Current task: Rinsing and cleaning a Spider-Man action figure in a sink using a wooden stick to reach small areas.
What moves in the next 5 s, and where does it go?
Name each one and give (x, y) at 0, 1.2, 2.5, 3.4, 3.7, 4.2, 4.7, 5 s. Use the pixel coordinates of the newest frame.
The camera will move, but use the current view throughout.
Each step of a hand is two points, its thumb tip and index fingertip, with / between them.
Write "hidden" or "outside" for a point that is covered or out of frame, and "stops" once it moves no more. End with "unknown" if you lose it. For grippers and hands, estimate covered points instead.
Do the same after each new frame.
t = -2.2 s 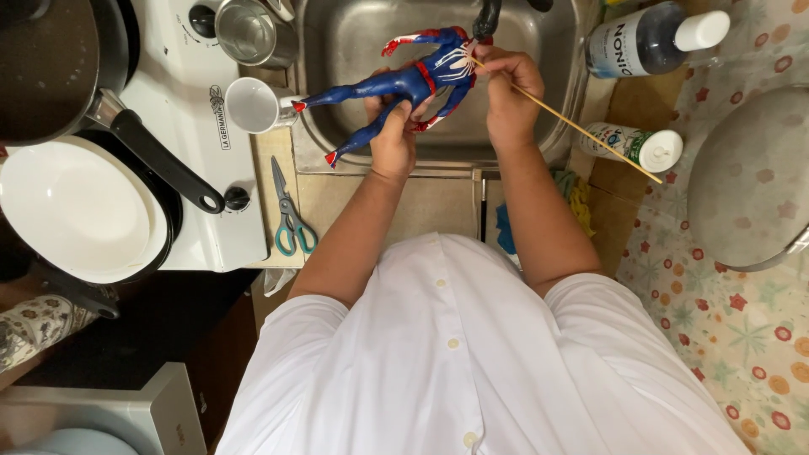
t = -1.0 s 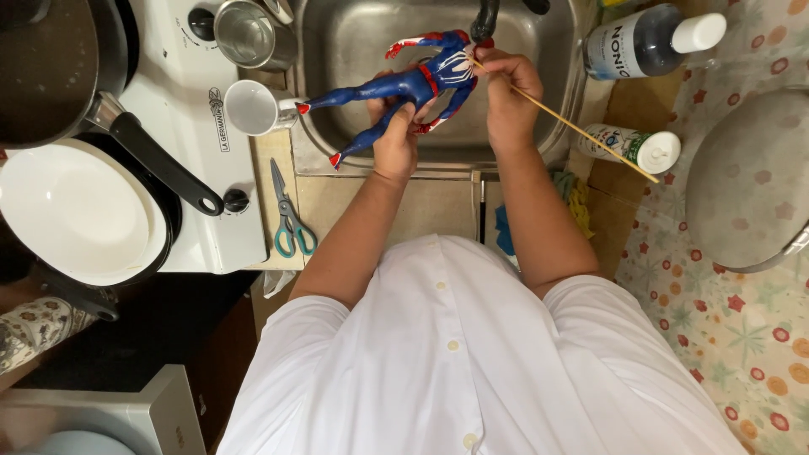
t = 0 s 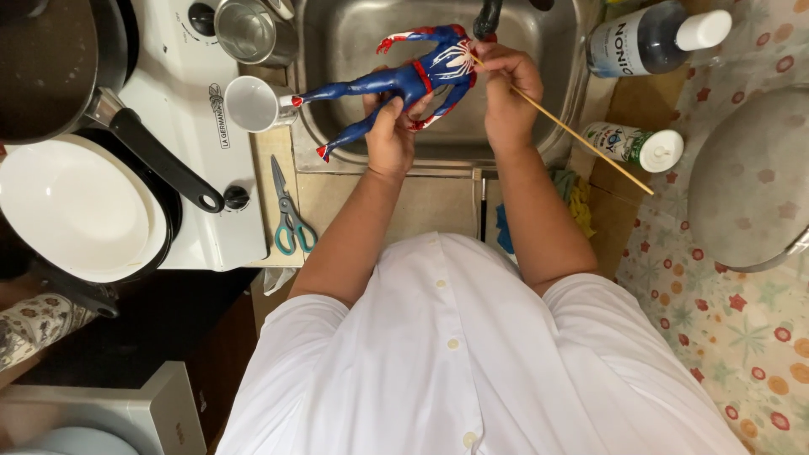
Spider-Man action figure: (415, 78) (415, 78) (416, 80) (437, 75) stops
long thin wooden stick: (561, 124) (563, 121) (564, 128) (543, 135) stops
left hand: (401, 99)/(388, 69) (400, 97)/(386, 68) (405, 100)/(390, 70) (439, 98)/(414, 67) (442, 96)/(414, 64) (442, 96)/(418, 65) (443, 96)/(415, 66) (439, 98)/(411, 67)
right hand: (491, 66)/(483, 68) (494, 67)/(483, 66) (496, 71)/(489, 72) (481, 78)/(473, 78) (487, 74)/(482, 72) (483, 78)/(476, 77) stops

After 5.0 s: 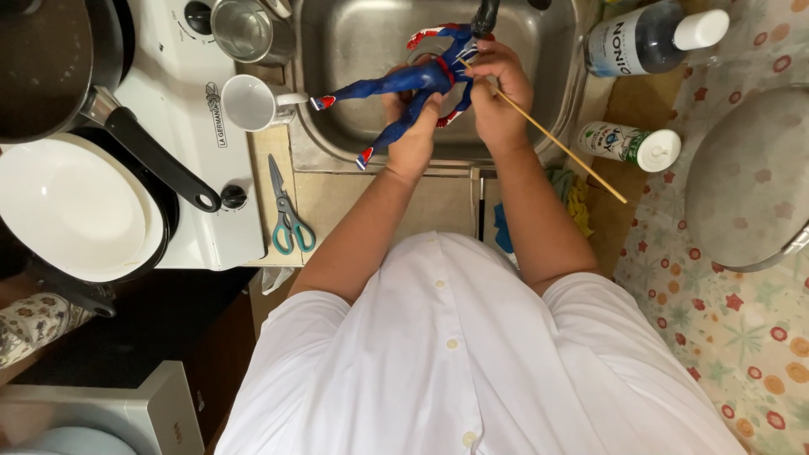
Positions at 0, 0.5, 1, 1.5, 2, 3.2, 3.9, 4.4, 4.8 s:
long thin wooden stick: (544, 131) (543, 130) (552, 132) (552, 129) (545, 134) (562, 123) (570, 110) (572, 109) (562, 116)
right hand: (479, 76)/(472, 75) (476, 76)/(471, 75) (488, 72)/(483, 71) (484, 74)/(477, 74) (480, 74)/(475, 76) (486, 72)/(482, 76) (484, 64)/(484, 65) (481, 71)/(479, 69) (484, 68)/(478, 72)

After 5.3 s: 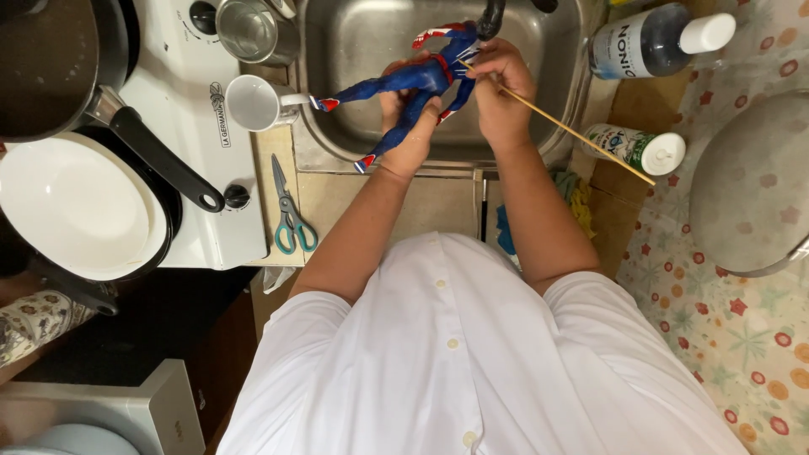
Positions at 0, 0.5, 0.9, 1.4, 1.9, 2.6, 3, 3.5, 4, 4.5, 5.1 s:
Spider-Man action figure: (435, 72) (438, 74) (437, 76) (436, 75) (432, 76) (429, 78) (437, 77) (437, 77) (434, 76) (430, 77) (436, 94)
long thin wooden stick: (559, 124) (564, 124) (567, 119) (568, 118) (566, 118) (563, 115) (574, 115) (576, 114) (575, 114) (567, 118) (535, 102)
left hand: (436, 100)/(410, 62) (440, 100)/(412, 62) (438, 101)/(412, 63) (438, 103)/(412, 64) (435, 102)/(409, 64) (433, 104)/(405, 66) (438, 104)/(412, 65) (440, 104)/(414, 66) (436, 103)/(409, 66) (431, 102)/(402, 66) (449, 135)/(407, 88)
right hand: (480, 76)/(473, 76) (492, 70)/(484, 72) (492, 68)/(488, 69) (488, 70)/(486, 71) (495, 68)/(492, 65) (481, 70)/(477, 71) (497, 66)/(496, 61) (500, 64)/(499, 62) (501, 63)/(498, 62) (515, 53)/(513, 54) (470, 48)/(471, 51)

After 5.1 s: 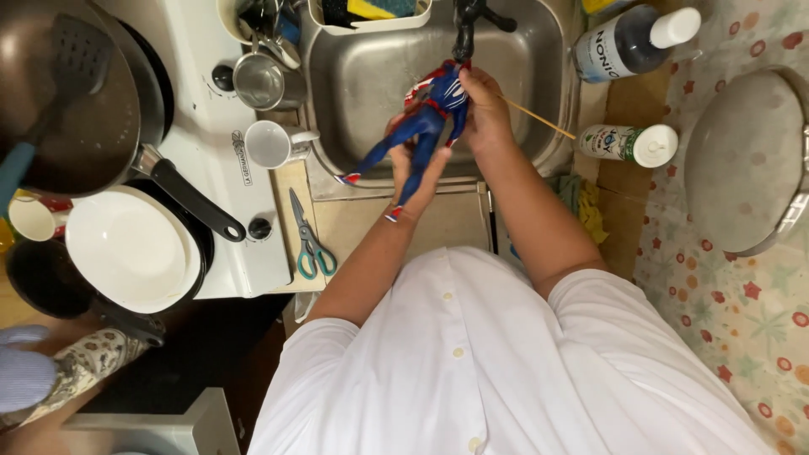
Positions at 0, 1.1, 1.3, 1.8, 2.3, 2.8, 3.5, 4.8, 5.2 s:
long thin wooden stick: (528, 112) (481, 127) (483, 121) (472, 128) (485, 130) (508, 118) (550, 111) (573, 69) (574, 71)
left hand: (445, 152)/(402, 114) (439, 152)/(441, 116) (436, 147)/(437, 121) (434, 134)/(433, 110) (434, 136)/(434, 109) (432, 140)/(434, 116) (436, 142)/(438, 120) (431, 140)/(435, 120) (431, 141)/(433, 115)
right hand: (460, 71)/(461, 74) (441, 71)/(455, 54) (438, 81)/(450, 51) (430, 90)/(453, 48) (438, 90)/(466, 67) (456, 63)/(471, 64) (491, 57)/(491, 52) (478, 70)/(471, 72) (480, 72)/(473, 71)

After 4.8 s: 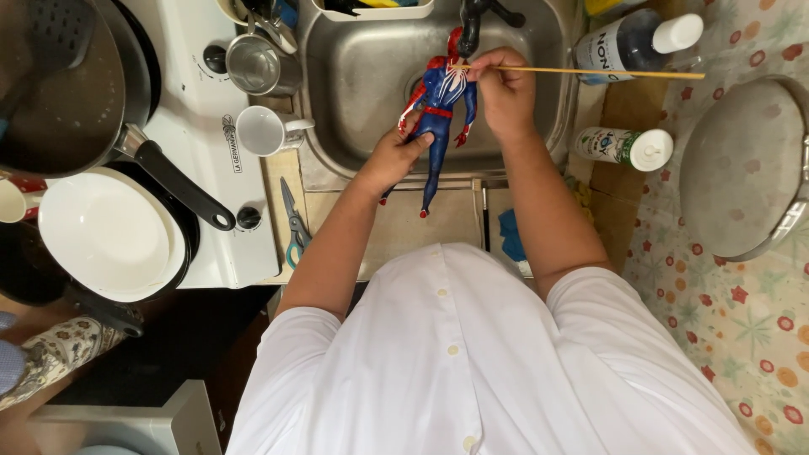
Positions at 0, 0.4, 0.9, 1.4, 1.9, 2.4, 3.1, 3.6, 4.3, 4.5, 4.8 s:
Spider-Man action figure: (435, 119) (437, 119) (436, 120) (436, 117) (429, 105) (422, 114) stops
long thin wooden stick: (578, 71) (578, 73) (580, 73) (579, 76) (583, 72) (571, 92) (570, 96) (571, 94) stops
left hand: (431, 136)/(436, 116) (432, 136)/(434, 110) (433, 136)/(438, 116) (432, 133)/(434, 109) (420, 122)/(426, 94) (417, 129)/(424, 107) (419, 128)/(428, 106) (415, 126)/(424, 106) stops

